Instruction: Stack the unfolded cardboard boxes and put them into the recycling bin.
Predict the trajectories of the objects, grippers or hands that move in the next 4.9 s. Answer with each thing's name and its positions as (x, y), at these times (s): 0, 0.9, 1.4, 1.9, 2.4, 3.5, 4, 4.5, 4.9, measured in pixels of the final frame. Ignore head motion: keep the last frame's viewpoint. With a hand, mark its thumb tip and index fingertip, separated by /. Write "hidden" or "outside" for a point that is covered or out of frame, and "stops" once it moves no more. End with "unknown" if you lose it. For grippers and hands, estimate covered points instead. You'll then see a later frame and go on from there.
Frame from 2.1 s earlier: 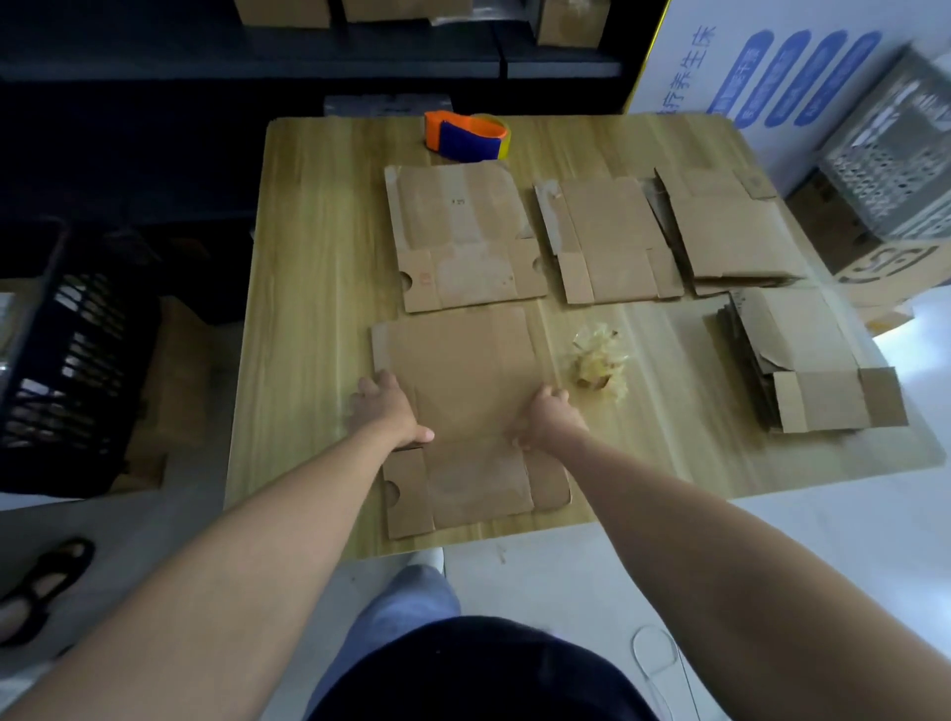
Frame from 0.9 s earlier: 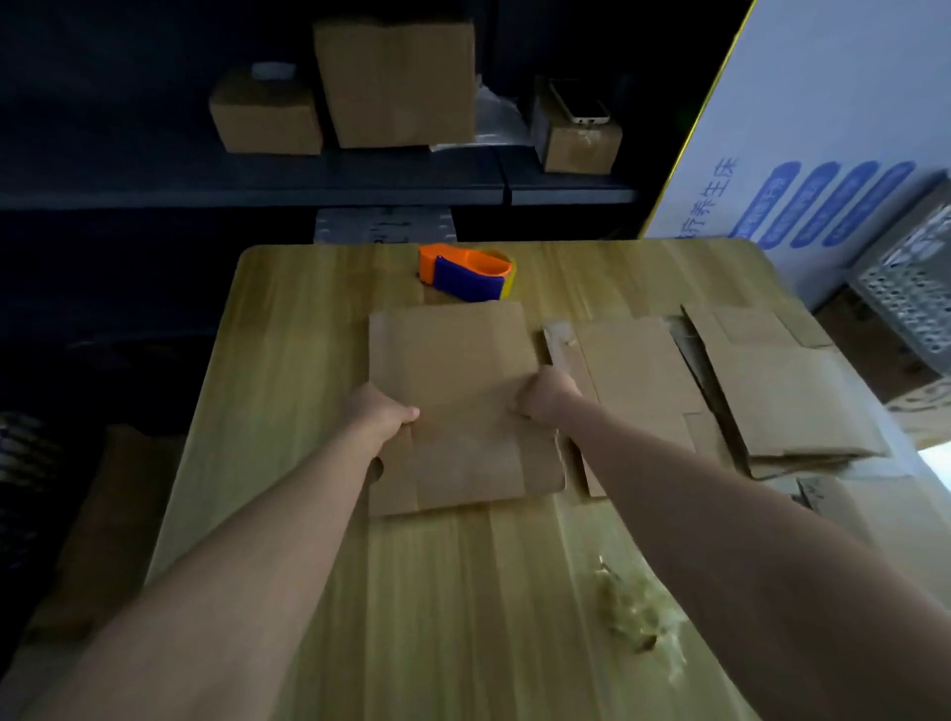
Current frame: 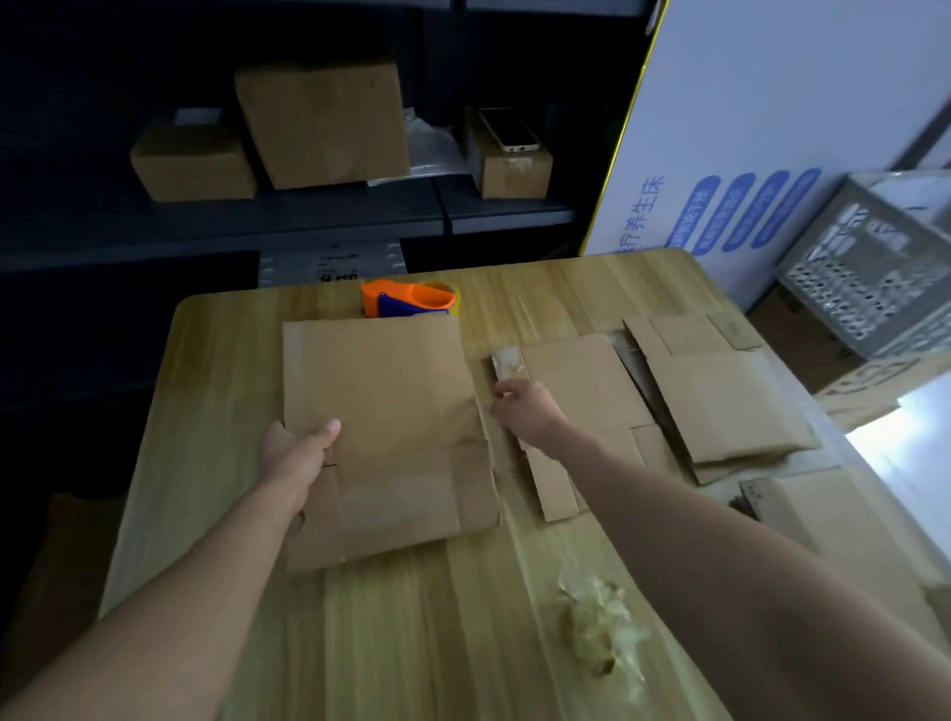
large flattened cardboard box with notched flaps: (386, 439) (445, 456) (429, 461) (407, 457) (443, 403) (593, 432) (567, 437) (587, 413) (626, 391)
medium flattened cardboard box: (582, 409) (577, 421) (555, 431) (544, 430) (575, 348) (686, 391) (671, 390) (707, 349) (737, 340)
stack of flattened cardboard boxes: (716, 389) (716, 389) (716, 389) (716, 389) (716, 389) (716, 389) (716, 389) (769, 427) (846, 411)
left hand: (338, 420)/(308, 429) (398, 442)/(369, 452) (384, 445)/(351, 451) (359, 443)/(326, 448) (403, 399)/(365, 413) (564, 418)/(538, 428) (539, 419)/(511, 434) (557, 396)/(528, 406) (594, 367)/(559, 378)
right hand: (488, 401)/(498, 386) (602, 440)/(643, 405) (585, 451)/(631, 434) (561, 444)/(627, 434) (645, 345)/(642, 355) (727, 388)/(739, 382) (717, 388)/(725, 379) (754, 333)/(757, 313) (802, 320)/(798, 289)

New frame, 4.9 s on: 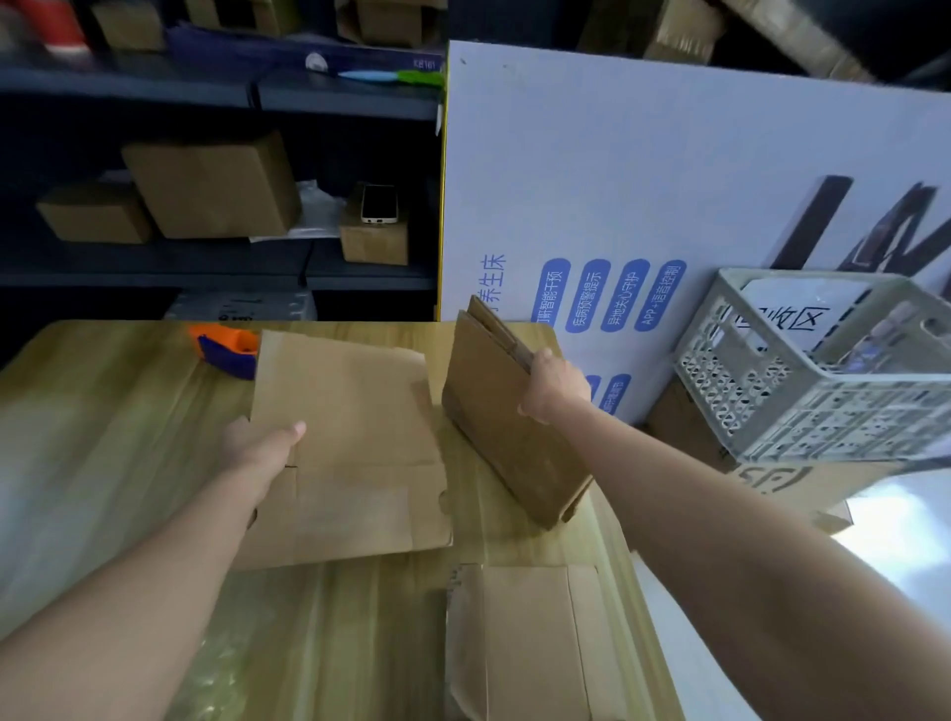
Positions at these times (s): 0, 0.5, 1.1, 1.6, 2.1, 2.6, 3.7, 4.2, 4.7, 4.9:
large flattened cardboard box with notched flaps: (349, 450) (345, 454) (373, 444) (572, 594) outside outside outside outside outside outside
medium flattened cardboard box: (508, 416) (521, 405) (601, 448) (816, 604) outside outside outside (939, 296) (922, 297) (911, 293)
stack of flattened cardboard boxes: (568, 502) (563, 500) hidden hidden hidden hidden outside (943, 362) hidden hidden
left hand: (301, 421)/(273, 428) (295, 424)/(248, 431) (315, 388)/(295, 392) (484, 453)/(460, 454) (842, 478)/(791, 459) (896, 365)/(844, 361) (880, 303)/(844, 312) (835, 306)/(814, 318) (875, 302)/(826, 324) (865, 305)/(837, 325)
right hand: (535, 401)/(537, 371) (538, 390)/(552, 363) (626, 431)/(637, 416) (871, 592)/(870, 566) outside outside outside (926, 289)/(909, 290) (913, 275)/(884, 292) (915, 272)/(889, 296)

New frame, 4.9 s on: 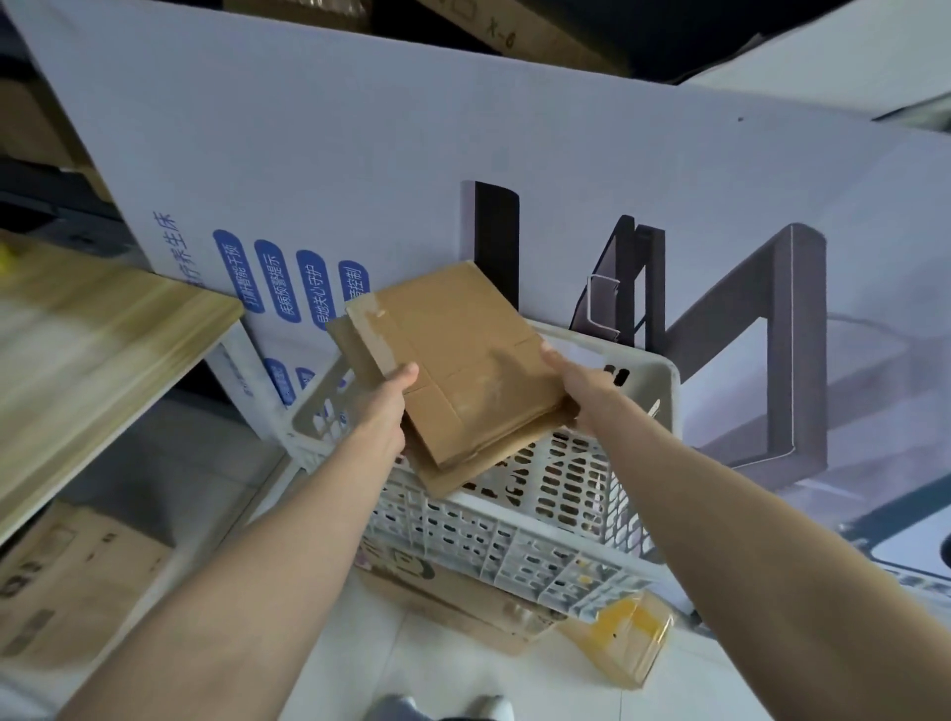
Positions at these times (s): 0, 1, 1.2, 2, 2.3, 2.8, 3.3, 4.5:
large flattened cardboard box with notched flaps: (473, 464) (460, 458) (447, 482) (441, 490) (443, 490) (389, 438) (389, 438) hidden
medium flattened cardboard box: (461, 361) (487, 395) (480, 417) (469, 440) (471, 441) (468, 433) (468, 433) hidden
left hand: (420, 362)/(407, 381) (437, 387)/(412, 405) (428, 418)/(409, 441) (426, 433)/(422, 430) (431, 429)/(416, 424) (450, 332)/(451, 316) (286, 252)/(273, 196) outside
right hand: (537, 341)/(575, 375) (548, 399)/(554, 405) (537, 426)/(548, 435) (521, 445)/(534, 455) (527, 448)/(535, 454) (527, 334)/(537, 320) (387, 255)/(413, 195) outside

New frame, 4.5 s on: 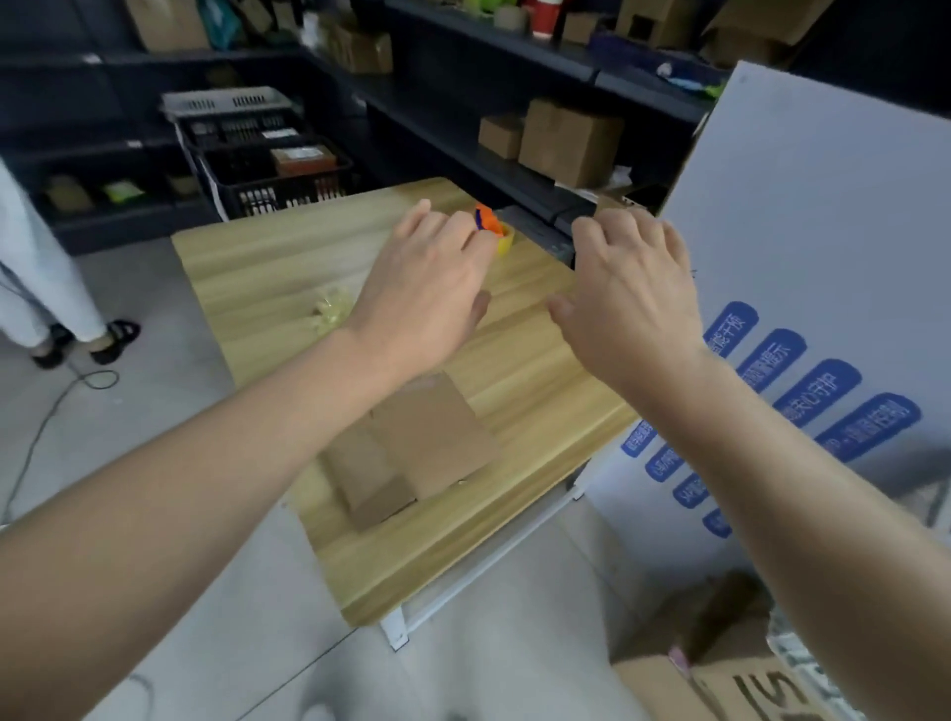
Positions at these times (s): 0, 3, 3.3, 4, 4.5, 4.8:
small flattened cardboard box with torn flap: (409, 446) outside outside outside outside outside
small flattened cardboard box: hidden (763, 464) outside outside outside outside
left hand: (484, 295)/(478, 242) (732, 431)/(717, 394) (944, 540)/(907, 507) outside outside outside
right hand: (549, 290)/(582, 231) outside outside outside outside outside

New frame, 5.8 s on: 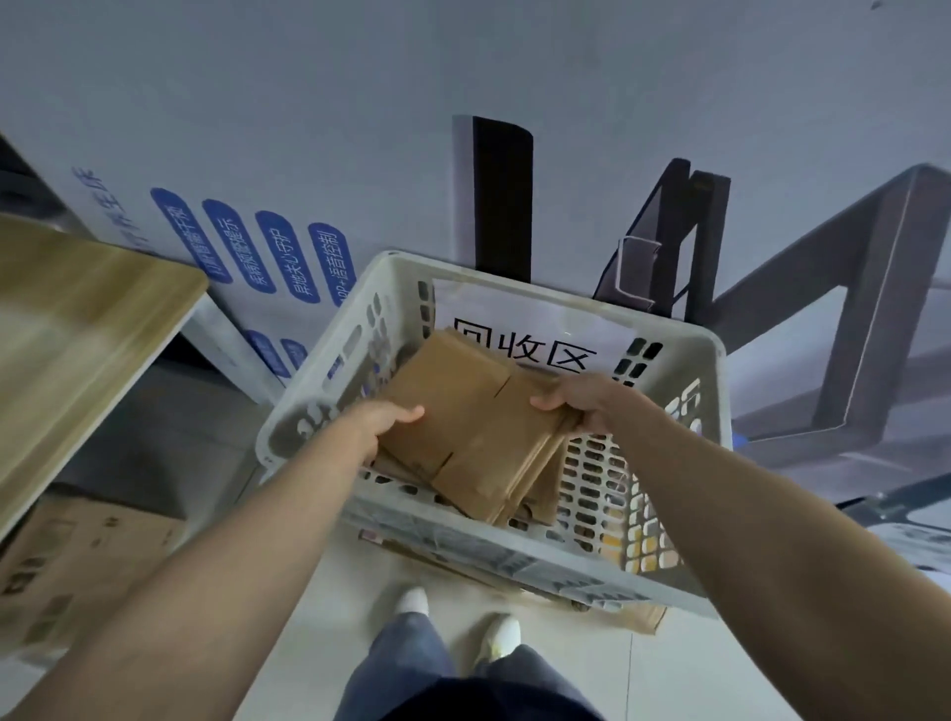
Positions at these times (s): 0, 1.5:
small flattened cardboard box with torn flap: (535, 464) (464, 461)
left hand: (428, 412)/(393, 418) (440, 401)/(423, 387)
right hand: (528, 408)/(531, 398) (530, 423)/(544, 424)

